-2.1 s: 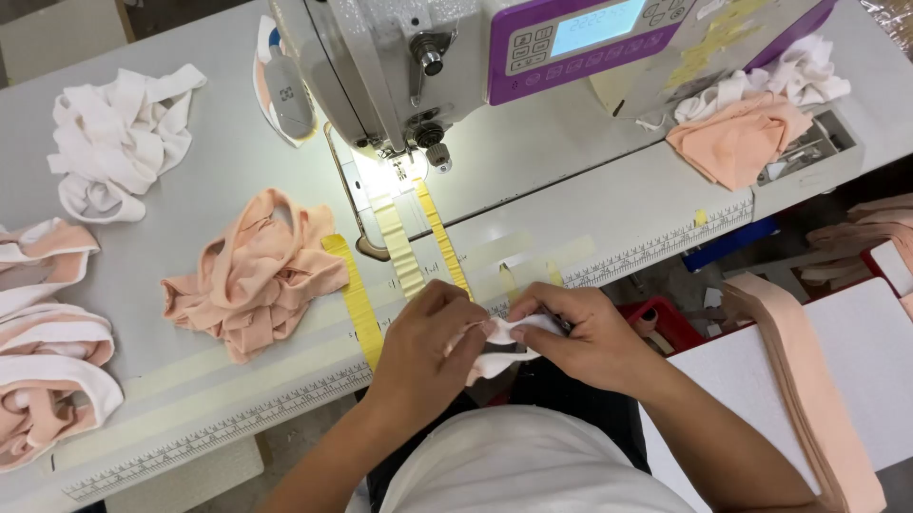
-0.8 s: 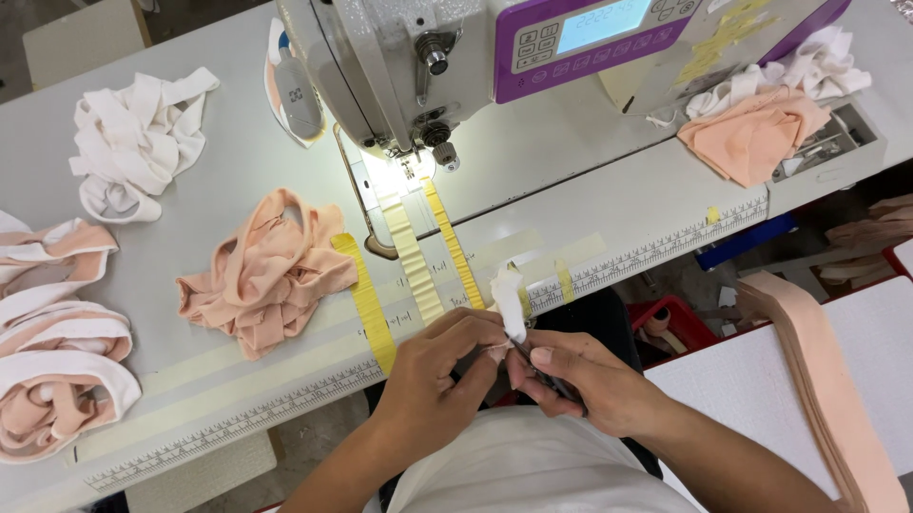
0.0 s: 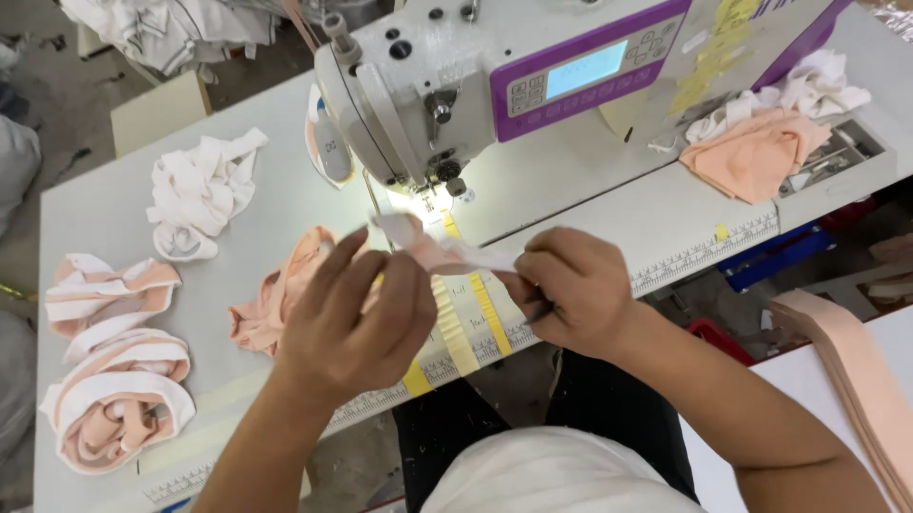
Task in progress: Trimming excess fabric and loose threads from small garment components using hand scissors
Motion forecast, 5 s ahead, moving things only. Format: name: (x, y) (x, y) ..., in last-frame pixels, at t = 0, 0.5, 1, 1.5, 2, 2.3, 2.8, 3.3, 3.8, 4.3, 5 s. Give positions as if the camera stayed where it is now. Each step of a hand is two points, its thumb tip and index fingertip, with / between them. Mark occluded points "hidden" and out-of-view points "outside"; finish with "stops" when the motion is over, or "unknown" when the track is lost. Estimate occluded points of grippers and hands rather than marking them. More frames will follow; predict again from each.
peach and white fabric loop: (435, 254) (453, 271) (463, 302) (468, 307) (471, 315) (485, 333) (488, 346) (511, 361) (504, 365) (507, 371) (449, 293)
small black thread scissors: (538, 304) (500, 318) (547, 300) (548, 379) (558, 360) (548, 332) (544, 332) (574, 325) (538, 340) (532, 347) (538, 275)
left hand: (409, 258)/(420, 267) (477, 316)/(457, 310) (503, 332)/(496, 323) (500, 336)/(505, 341) (509, 348)/(517, 344) (461, 309)/(463, 305) (497, 356)/(490, 359) (504, 347)/(517, 339) (503, 355)/(528, 324) (509, 366)/(535, 332) (451, 301)/(433, 298)
right hand: (504, 271)/(516, 273) (499, 323)/(487, 305) (515, 315)/(513, 316) (533, 351)/(523, 385) (549, 325)/(534, 351) (515, 331)/(522, 349) (509, 341)/(507, 342) (534, 331)/(533, 335) (541, 346)/(550, 326) (541, 352)/(547, 337) (511, 280)/(510, 279)

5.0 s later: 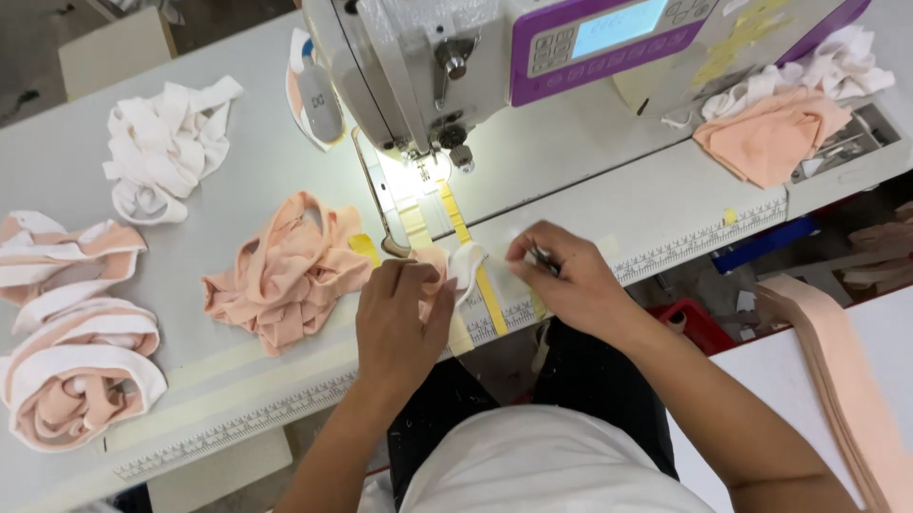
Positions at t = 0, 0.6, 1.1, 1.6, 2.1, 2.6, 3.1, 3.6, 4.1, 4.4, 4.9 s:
peach and white fabric loop: (449, 274) (428, 277) (476, 313) (484, 316) (498, 301) (425, 253) (443, 259) (460, 278) (461, 286) (460, 285) (458, 309)
small black thread scissors: (544, 258) (462, 297) (534, 293) (570, 296) (567, 231) (517, 284) (478, 325) (530, 356) (520, 356) (542, 365) (527, 328)
left hand: (451, 282)/(432, 278) (452, 310)/(432, 306) (491, 312)/(479, 296) (442, 313)/(447, 319) (450, 265)/(458, 274) (420, 315)/(415, 303) (442, 312)/(445, 306) (480, 318)/(479, 319) (482, 327)/(490, 328) (479, 331)/(487, 329) (448, 348)/(443, 336)
right hand: (515, 263)/(514, 261) (466, 308)/(456, 289) (492, 299)/(486, 298) (538, 299)/(542, 308) (533, 262)/(530, 258) (513, 316)/(498, 288) (478, 330)/(466, 315) (513, 363)/(504, 345) (511, 343)/(497, 363) (529, 331)/(515, 348) (510, 330)/(516, 333)

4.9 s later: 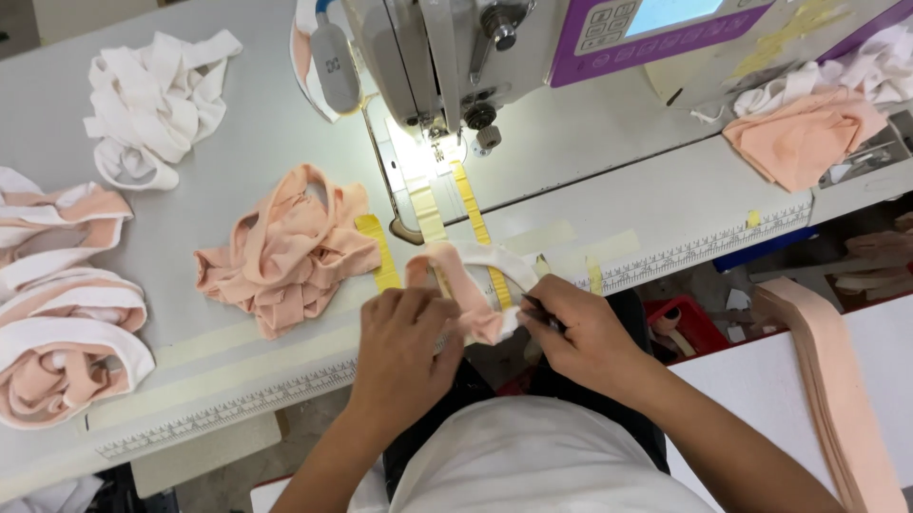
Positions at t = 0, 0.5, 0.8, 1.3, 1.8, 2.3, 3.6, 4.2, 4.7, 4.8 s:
peach and white fabric loop: (471, 292) (478, 283) (517, 325) (522, 319) (506, 305) (518, 313) (464, 287) (469, 290) (456, 280) (461, 287)
small black thread scissors: (542, 315) (583, 328) (582, 310) (596, 306) (569, 362) (574, 304) (531, 382) (510, 330) (472, 298) (476, 309)
left hand: (459, 332)/(453, 319) (527, 340)/(515, 318) (516, 323)/(512, 329) (515, 317)/(523, 323) (514, 332)/(523, 334) (515, 323)/(519, 330) (476, 327)/(475, 330) (446, 308)/(457, 310) (452, 293)/(464, 295) (427, 285)/(436, 286)
right hand: (524, 316)/(530, 320) (543, 323)/(544, 329) (542, 311)/(541, 318) (563, 299)/(564, 290) (560, 340)/(542, 377) (528, 328)/(523, 315) (518, 358)/(497, 382) (532, 343)/(515, 364) (474, 302)/(468, 319) (495, 286)/(480, 300)

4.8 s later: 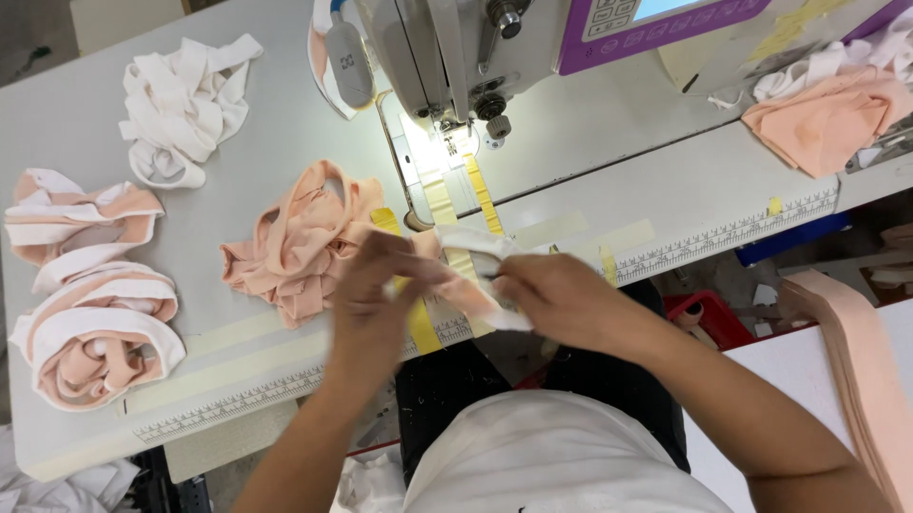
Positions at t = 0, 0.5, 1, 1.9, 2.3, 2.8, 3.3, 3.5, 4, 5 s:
peach and white fabric loop: (474, 278) (464, 289) (474, 315) (486, 314) (477, 306) (479, 314) (472, 315) (440, 296) (467, 305) (447, 308)
small black thread scissors: (489, 299) (512, 349) (526, 290) (508, 323) (491, 339) (505, 341) (517, 294) (520, 279) (546, 293) (546, 302)
left hand: (440, 275)/(449, 276) (414, 359)/(409, 335) (457, 339)/(460, 318) (492, 339)/(500, 344) (495, 352)/(489, 363) (499, 348)/(501, 347) (447, 305)/(463, 292) (404, 283)/(422, 247) (506, 316)/(510, 285) (516, 308)/(516, 308)
right hand: (508, 278)/(493, 292) (496, 370)/(500, 327) (502, 307)/(496, 313) (520, 317)/(509, 335) (505, 336)/(500, 342) (482, 347)/(458, 332) (513, 321)/(512, 294) (494, 302)/(483, 293) (517, 311)/(512, 299) (536, 306)/(537, 283)

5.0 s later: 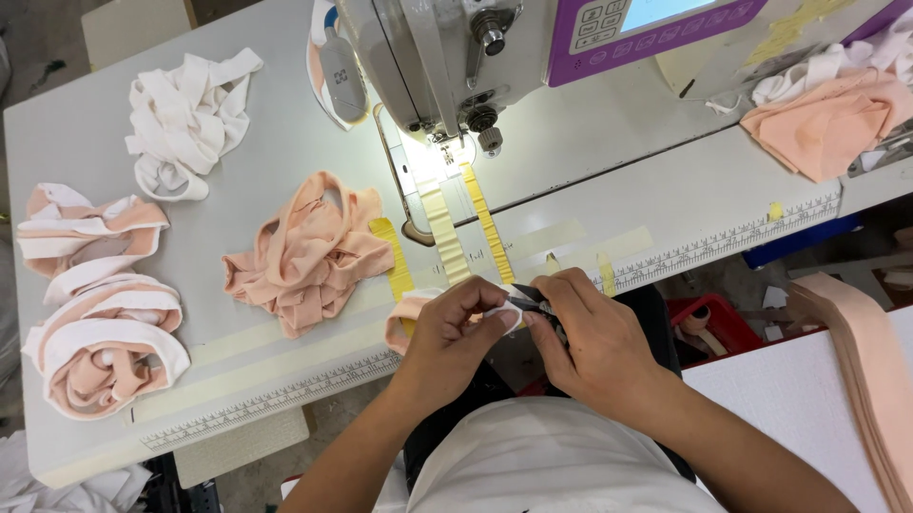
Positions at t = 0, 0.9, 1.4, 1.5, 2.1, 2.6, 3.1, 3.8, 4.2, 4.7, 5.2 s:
peach and white fabric loop: (442, 313) (496, 321) (461, 326) (487, 323) (483, 328) (494, 328) (511, 337) (484, 337) (495, 260) (511, 276) (507, 271)
small black thread scissors: (539, 306) (577, 314) (820, 206) (711, 276) (597, 309) (553, 310) (652, 249) (710, 249) (593, 216) (600, 315) (542, 329)
left hand: (510, 313)/(510, 313) (503, 318)/(517, 314) (471, 309)/(477, 314) (489, 309)/(503, 311) (505, 321)/(512, 312) (510, 310)/(514, 302) (525, 335)/(531, 331) (497, 323)/(502, 323) (451, 235)/(468, 223) (505, 300)/(494, 290) (504, 298)/(507, 295)
right hand: (530, 310)/(530, 288) (531, 303)/(522, 308) (795, 192)/(791, 199) (694, 247)/(684, 251) (564, 300)/(571, 297) (550, 322)/(554, 293) (635, 245)/(629, 229) (661, 262)/(669, 256) (544, 246)/(549, 243) (566, 321)/(565, 283) (537, 305)/(517, 319)

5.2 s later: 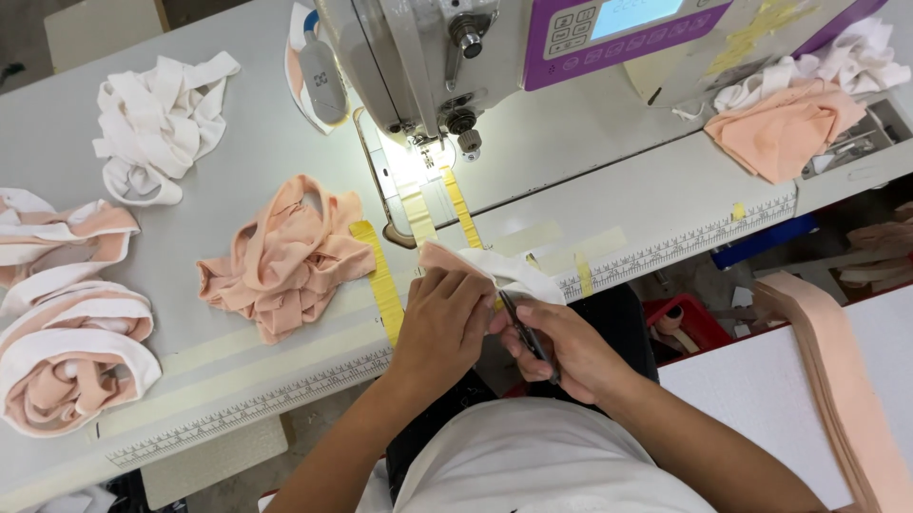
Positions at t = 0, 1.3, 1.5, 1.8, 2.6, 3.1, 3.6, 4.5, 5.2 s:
peach and white fabric loop: (488, 274) (459, 286) (475, 286) (485, 298) (497, 292) (501, 293) (491, 293) (433, 265) (441, 271)
small black thread scissors: (524, 331) (539, 284) (536, 299) (546, 317) (573, 324) (538, 374) (553, 342) (516, 311) (532, 315)
left hand: (486, 301)/(489, 298) (412, 283)/(410, 276) (459, 348)/(446, 337) (507, 346)/(489, 320) (486, 326)/(492, 325) (494, 332)/(498, 330) (490, 339)/(497, 333) (481, 321)/(454, 294) (487, 320)/(483, 316)
right hand: (518, 307)/(499, 321) (510, 295)/(509, 305) (510, 313)/(503, 316) (519, 330)/(510, 327) (546, 328)/(546, 291) (523, 344)/(510, 376) (540, 314)/(529, 327) (489, 311)/(481, 313) (506, 313)/(498, 314)

